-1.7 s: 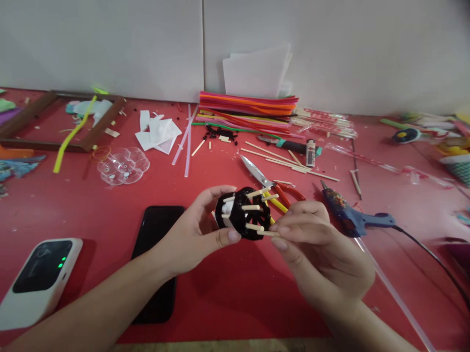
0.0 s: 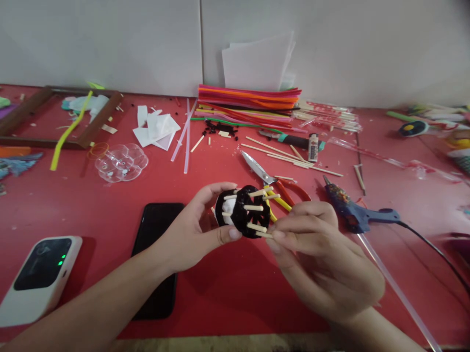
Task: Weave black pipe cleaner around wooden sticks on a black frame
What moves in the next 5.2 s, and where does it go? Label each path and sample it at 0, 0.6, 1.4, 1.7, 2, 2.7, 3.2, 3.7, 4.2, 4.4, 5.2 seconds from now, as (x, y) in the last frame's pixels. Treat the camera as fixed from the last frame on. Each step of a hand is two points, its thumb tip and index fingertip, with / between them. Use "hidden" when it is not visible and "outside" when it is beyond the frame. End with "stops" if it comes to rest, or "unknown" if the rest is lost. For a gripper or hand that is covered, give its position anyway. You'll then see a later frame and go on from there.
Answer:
round black frame with wooden sticks: (242, 211) (217, 182) (209, 177) (217, 181) (239, 202) (238, 202) (237, 201) (237, 201) (246, 211) stops
short wooden stick: (264, 235) (226, 173) (202, 168) (209, 174) (255, 222) stops
short wooden stick: hidden hidden (232, 221) (263, 205) (267, 213) (278, 240) (275, 241) (278, 241) (283, 221) (283, 228) (273, 230)
left hand: (247, 232)/(236, 191) (212, 184)/(211, 177) (198, 171)/(213, 172) (204, 176)/(217, 177) (230, 212)/(222, 184) (235, 213)/(225, 187) (232, 210)/(225, 187) (233, 210)/(225, 187) (233, 209)/(238, 192) stops
right hand: (275, 236)/(275, 246) (279, 222)/(305, 196) (242, 224)/(235, 231) (267, 221)/(255, 216) (293, 238)/(291, 239) (284, 248)/(272, 260) (283, 246)/(267, 258) (283, 250)/(270, 259) (284, 230)/(285, 219) (281, 231)/(303, 216) (277, 230)/(282, 236)

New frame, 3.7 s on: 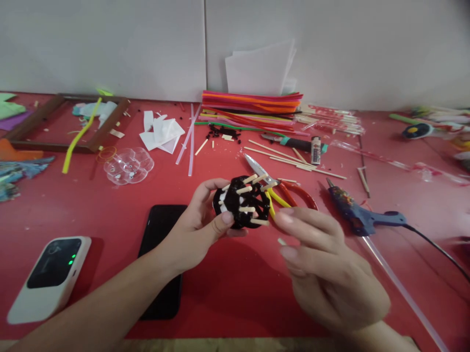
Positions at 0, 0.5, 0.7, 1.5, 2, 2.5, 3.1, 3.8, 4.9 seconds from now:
round black frame with wooden sticks: (242, 202) (250, 213) (251, 214) (248, 213) (248, 213) (215, 181) (205, 182) (233, 199) (242, 226)
short wooden stick: (258, 222) (258, 224) (259, 224) (258, 223) (260, 227) (209, 179) (185, 186) (232, 201) (245, 243)
short wooden stick: (282, 242) (287, 222) (287, 229) (277, 231) (274, 232) (231, 184) (205, 195) (250, 202) (260, 239)
left hand: (238, 211)/(229, 189) (238, 211)/(242, 194) (238, 211)/(242, 195) (237, 209)/(241, 194) (236, 211)/(240, 196) (203, 174)/(214, 173) (193, 175)/(210, 167) (226, 198)/(222, 179) (248, 263)/(240, 195)
right hand: (287, 251)/(275, 259) (288, 231)/(289, 220) (285, 232)/(307, 216) (281, 231)/(286, 237) (280, 231)/(281, 239) (299, 216)/(317, 191) (227, 218)/(221, 225) (273, 204)/(265, 203) (279, 213)/(263, 212)

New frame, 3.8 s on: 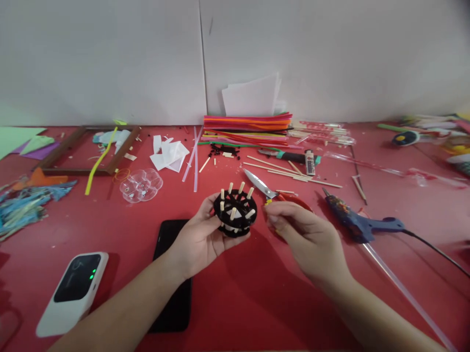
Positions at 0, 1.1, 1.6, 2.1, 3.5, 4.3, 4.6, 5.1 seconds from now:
round black frame with wooden sticks: (235, 212) (245, 237) stops
short wooden stick: (234, 214) (248, 253) stops
short wooden stick: (250, 214) (262, 249) stops
short wooden stick: (269, 202) (267, 205) (268, 233) (263, 235) stops
left hand: (229, 211)/(224, 194) (253, 273)/(241, 208) (252, 266)/(242, 216) (251, 264)/(244, 214) (253, 262)/(252, 219) stops
right hand: (271, 215)/(265, 214) (279, 224)/(263, 223) (272, 233)/(271, 231) (268, 233)/(265, 236) (271, 233)/(266, 237) (273, 235)/(258, 237) (271, 236)/(260, 237) (271, 237)/(261, 240)

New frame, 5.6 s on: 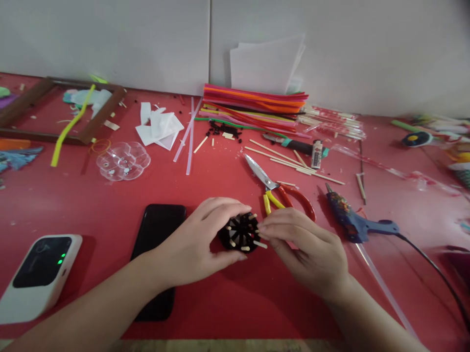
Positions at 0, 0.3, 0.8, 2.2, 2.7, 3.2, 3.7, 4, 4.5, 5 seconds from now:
left hand: (243, 254)/(250, 212) (242, 252)/(249, 212) (249, 255)/(246, 211) (250, 257)/(247, 213) (239, 255)/(248, 201) (239, 249)/(243, 195) (236, 256)/(241, 197) (245, 254)/(232, 197) stops
right hand: (268, 231)/(259, 233) (277, 242)/(268, 237) (263, 242)/(258, 242) (267, 240)/(260, 245) (268, 240)/(262, 237) (258, 242)/(248, 248) (266, 246)/(254, 238) (260, 241)/(250, 244) (254, 234)/(248, 237) (255, 235)/(251, 242)

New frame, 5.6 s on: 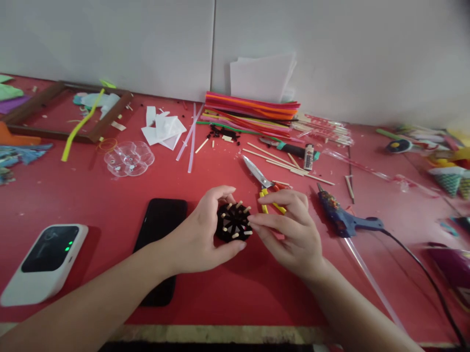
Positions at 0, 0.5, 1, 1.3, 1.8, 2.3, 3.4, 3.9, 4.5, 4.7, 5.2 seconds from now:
round black frame with wooden sticks: (234, 223) (234, 222) (234, 222) (234, 224) (232, 224) (232, 224) (232, 224) (232, 224) (233, 226) (234, 222) (230, 202)
left hand: (241, 241)/(234, 192) (240, 242)/(235, 194) (240, 243)/(240, 189) (243, 244)/(238, 189) (248, 250)/(234, 191) (245, 250)/(234, 185) (232, 238)/(239, 183) (243, 246)/(240, 198) (244, 254)/(228, 199) (248, 247)/(221, 192) (225, 193)/(220, 187)
right hand: (256, 218)/(251, 220) (259, 220)/(255, 224) (256, 229)/(248, 234) (253, 227)/(249, 233) (248, 248)/(267, 209) (254, 228)/(255, 218) (272, 229)/(261, 206) (256, 225)/(247, 219) (282, 224)/(255, 207) (287, 214)/(265, 199) (249, 233)/(249, 216)

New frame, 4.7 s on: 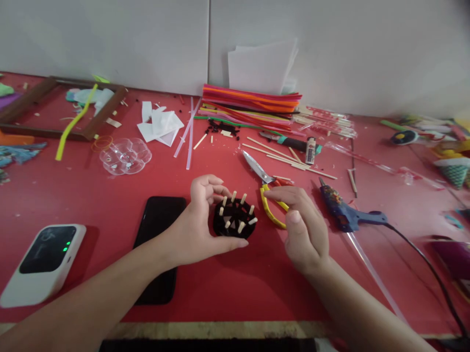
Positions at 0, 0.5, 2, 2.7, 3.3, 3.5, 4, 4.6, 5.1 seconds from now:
round black frame with wooden sticks: (234, 219) (230, 199) (236, 217) (231, 209) (231, 208) (231, 208) (231, 208) (231, 210) (230, 204)
black pipe cleaner: hidden hidden hidden hidden hidden hidden hidden (275, 51) (299, 181)
left hand: (248, 244)/(220, 189) (224, 190)/(219, 183) (243, 242)/(234, 187) (231, 224)/(222, 180) (217, 233)/(222, 182) (216, 234)/(221, 180) (216, 234)/(222, 180) (236, 226)/(222, 180) (233, 210)/(216, 175)
right hand: (288, 210)/(265, 195) (249, 230)/(250, 213) (261, 224)/(254, 224) (261, 133)/(251, 132) (227, 112)/(229, 104) (233, 113)/(234, 105) (236, 115)/(238, 107) (275, 56)/(277, 61) (320, 193)/(301, 187)

